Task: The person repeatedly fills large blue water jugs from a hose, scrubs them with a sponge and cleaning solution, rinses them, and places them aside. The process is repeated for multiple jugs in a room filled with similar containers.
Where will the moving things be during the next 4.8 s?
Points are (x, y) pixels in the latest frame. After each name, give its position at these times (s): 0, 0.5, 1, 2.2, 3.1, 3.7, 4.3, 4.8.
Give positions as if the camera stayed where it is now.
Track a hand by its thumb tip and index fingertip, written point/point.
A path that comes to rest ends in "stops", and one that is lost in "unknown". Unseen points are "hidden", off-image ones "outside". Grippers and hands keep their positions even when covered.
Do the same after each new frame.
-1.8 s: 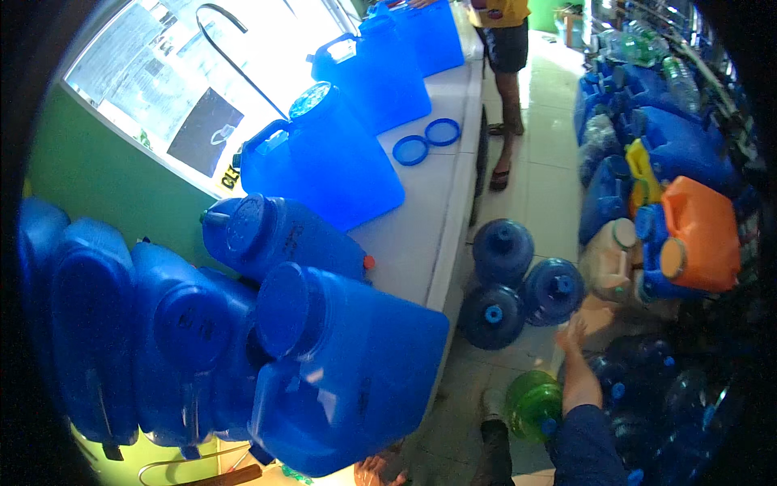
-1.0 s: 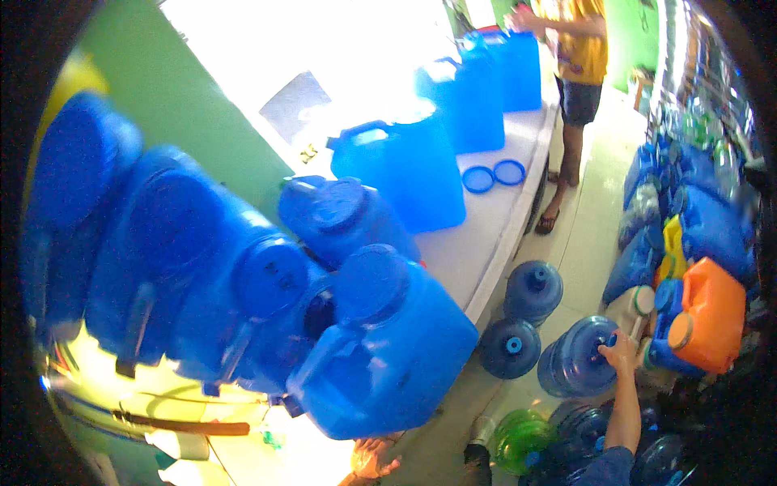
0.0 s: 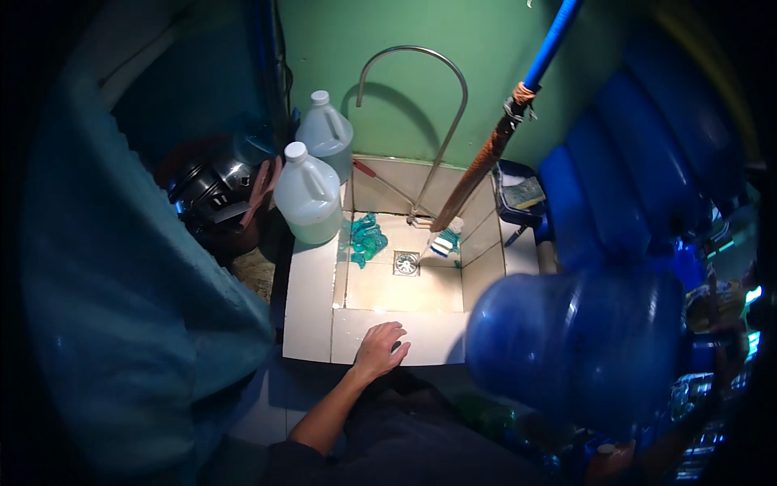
large round blue water jug: (583, 346) (479, 234) (434, 250) (430, 236) (445, 223) stops
translucent white gallon bottle of cleaner: (308, 197) (308, 197) (308, 197) (308, 197) (312, 200) (461, 275) (502, 261) (512, 257)
white screw cap: (295, 151) (295, 151) (295, 151) (295, 151) (305, 165) hidden hidden hidden
blue jug cap: (748, 347) (503, 211) (431, 238) (441, 231) (444, 219) stops
left hand: (407, 346)/(404, 335) (385, 332)/(379, 323) (425, 269)/(407, 236) (454, 245)/(440, 226) (306, 179)/(304, 155) (450, 255)/(459, 219) (504, 214)/(478, 208) (442, 199)/(429, 210)
right hand: (713, 354)/(721, 330) (489, 221)/(502, 199) (428, 250)/(437, 236) (440, 220)/(442, 212) (310, 201)/(320, 200) (468, 261)/(472, 253) (502, 233)/(500, 215) (491, 226)/(488, 213)

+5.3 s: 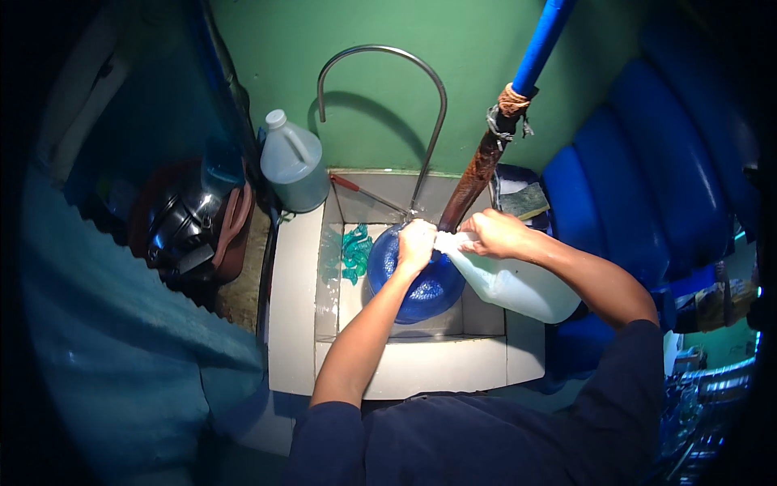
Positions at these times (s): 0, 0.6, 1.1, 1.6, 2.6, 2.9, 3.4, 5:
large round blue water jug: (416, 275) (420, 273) (423, 270) (422, 265) (410, 271) (408, 273) (405, 283) (432, 260)
translucent white gallon bottle of cleaner: (516, 282) (532, 299) (525, 298) (559, 284) (557, 281) (543, 296) (514, 307) (280, 235)
left hand: (431, 226)/(433, 232) (417, 224)/(414, 234) (441, 244)/(433, 239) (445, 239)/(436, 239) (428, 234)/(420, 241) (429, 248)/(420, 248) (430, 240)/(423, 233) (321, 254)/(317, 232)
right hand: (464, 253)/(466, 237) (490, 263)/(493, 252) (491, 257)/(493, 247) (540, 222)/(548, 228) (535, 225)/(548, 232) (512, 250)/(520, 242) (466, 264)/(474, 251) (405, 270)/(422, 252)

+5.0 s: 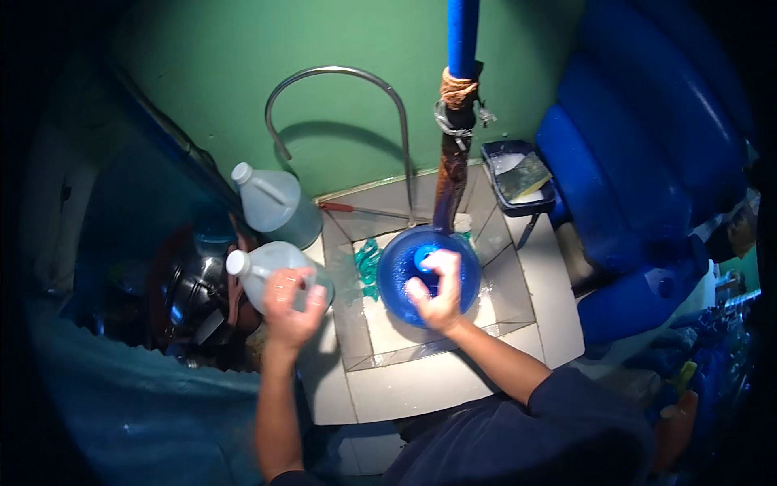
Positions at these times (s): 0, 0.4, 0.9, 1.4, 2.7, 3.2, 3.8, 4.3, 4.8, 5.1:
large round blue water jug: (427, 279) (430, 274) (424, 274) (423, 275) (420, 295) (410, 281) (411, 284) (421, 288) (415, 300) (405, 312)
blue jug cap: (425, 256) (422, 258) (418, 261) (418, 261) (454, 288) (429, 280) (435, 288) (440, 274) (295, 311) (209, 348)
yellow and green sponge: (523, 177) (523, 177) (518, 164) (508, 181) (466, 257) hidden hidden (478, 265) (488, 267) (492, 274)
left hand: (321, 292)/(311, 272) (447, 259)/(434, 238) (437, 268)/(412, 255) (433, 268)/(407, 254) (462, 313)/(463, 282) (459, 289)/(444, 265) (451, 298)/(441, 267) (460, 284)/(440, 257) (327, 306)/(318, 281) (218, 343)/(225, 320)
right hand: (411, 284)/(424, 262) (422, 253)/(422, 222) (495, 173)/(510, 166) (509, 168)/(511, 148) (448, 244)/(452, 248) (462, 254)/(456, 255) (464, 290)/(462, 296) (468, 268)/(475, 258) (485, 261)/(485, 240) (486, 251)/(469, 243)

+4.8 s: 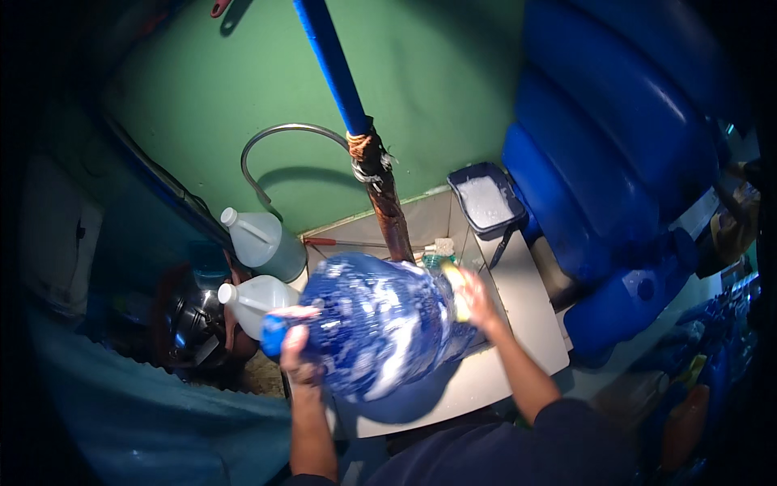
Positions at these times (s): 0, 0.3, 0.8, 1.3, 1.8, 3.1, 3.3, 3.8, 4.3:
large round blue water jug: (376, 326) (365, 336) (346, 340) (384, 310) (398, 306) (406, 306) stops
blue jug cap: (273, 337) (202, 364) (228, 380) (378, 286) (398, 286) (402, 291) (402, 291) (403, 290) hidden
yellow and green sponge: (456, 292) (463, 298) (473, 307) (416, 310) (433, 302) (474, 207) (468, 192) (467, 214) (467, 214)
blue hose with brown cloth sleeve: (388, 216) (388, 216) (388, 216) (388, 216) (388, 216) (388, 216) (388, 216) (396, 224) (377, 240)
left hand: (299, 332)/(292, 311) (208, 359)/(215, 341) (261, 376)/(240, 339) (399, 292)/(370, 278) (408, 294)/(380, 284) (419, 298)/(393, 287) (417, 297)/(392, 284) (421, 296)/(391, 276) (421, 302)/(404, 282)
right hand: (458, 286)/(458, 266) (458, 276)/(443, 271) (460, 278)/(439, 284) (415, 331)/(415, 312) (435, 322)/(432, 303) (475, 213)/(477, 192) (469, 197)/(472, 178) (378, 273)/(382, 270) (364, 281)/(373, 282)

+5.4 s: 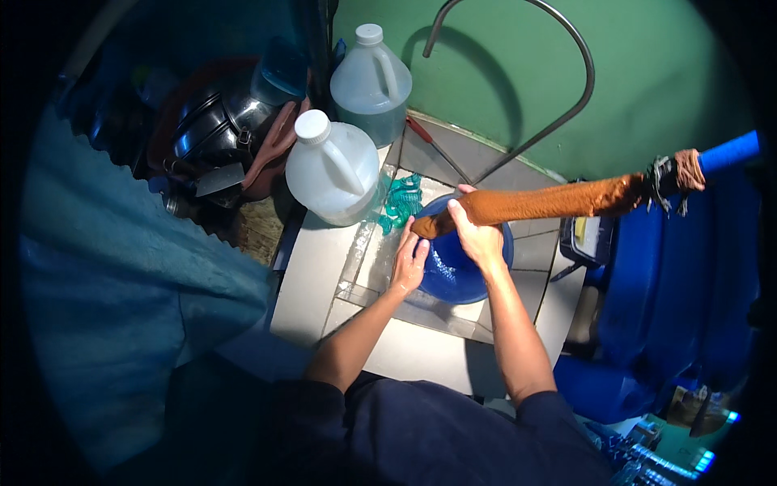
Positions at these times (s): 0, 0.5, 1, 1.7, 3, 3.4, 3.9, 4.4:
blue hose with brown cloth sleeve: (546, 202) (551, 235) (584, 202) (568, 190) (542, 201) (547, 209) (576, 213) (556, 203)
left hand: (426, 237)/(422, 222) (392, 225)/(410, 226) (396, 218)/(408, 224) (430, 200)/(432, 204) (494, 261)/(489, 222) (488, 257)/(486, 221) (516, 253)/(506, 227) (395, 239)/(335, 227)
right hand: (452, 207)/(458, 192) (464, 283)/(465, 271) (508, 215)/(508, 209) (489, 200)/(481, 194) (460, 229)/(466, 224) (468, 250)/(472, 223) (543, 244)/(542, 245) (477, 237)/(488, 226)

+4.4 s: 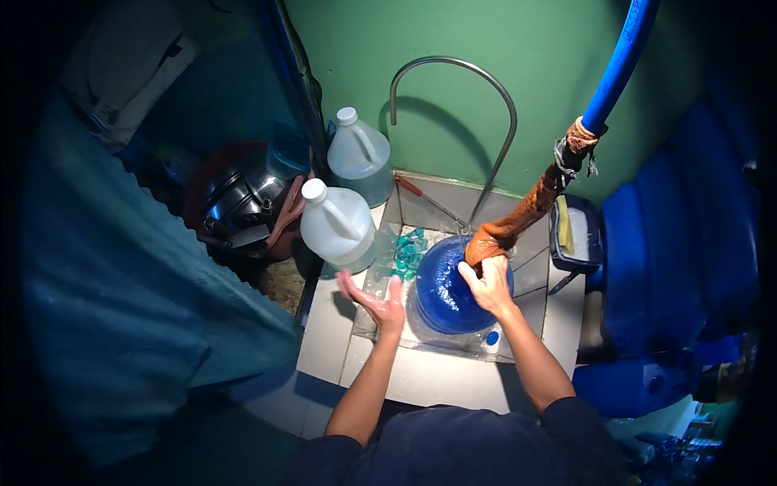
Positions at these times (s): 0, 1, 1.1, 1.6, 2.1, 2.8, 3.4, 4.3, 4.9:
large round blue water jug: (461, 288) (463, 298) (463, 297) (463, 294) (462, 282) (471, 288) (475, 294) stops
blue hose with brown cloth sleeve: (520, 216) (510, 219) (512, 215) (510, 203) (477, 196) (458, 181) (450, 176) (444, 178) (479, 208)
left hand: (395, 276)/(344, 270) (457, 277)/(416, 232) (499, 257)/(457, 206) (499, 241)/(492, 235) (480, 236)/(472, 229) (478, 233)/(467, 230) (474, 240)/(468, 238) (464, 244)/(464, 240) (481, 268)/(477, 257)
right hand: (465, 264)/(474, 254) (447, 284)/(451, 270) (451, 272)/(458, 254) (464, 257)/(473, 250) (457, 244)/(467, 237) (453, 247)/(464, 239) (454, 251)/(465, 245) (453, 253)/(463, 244) (463, 282)/(463, 273)

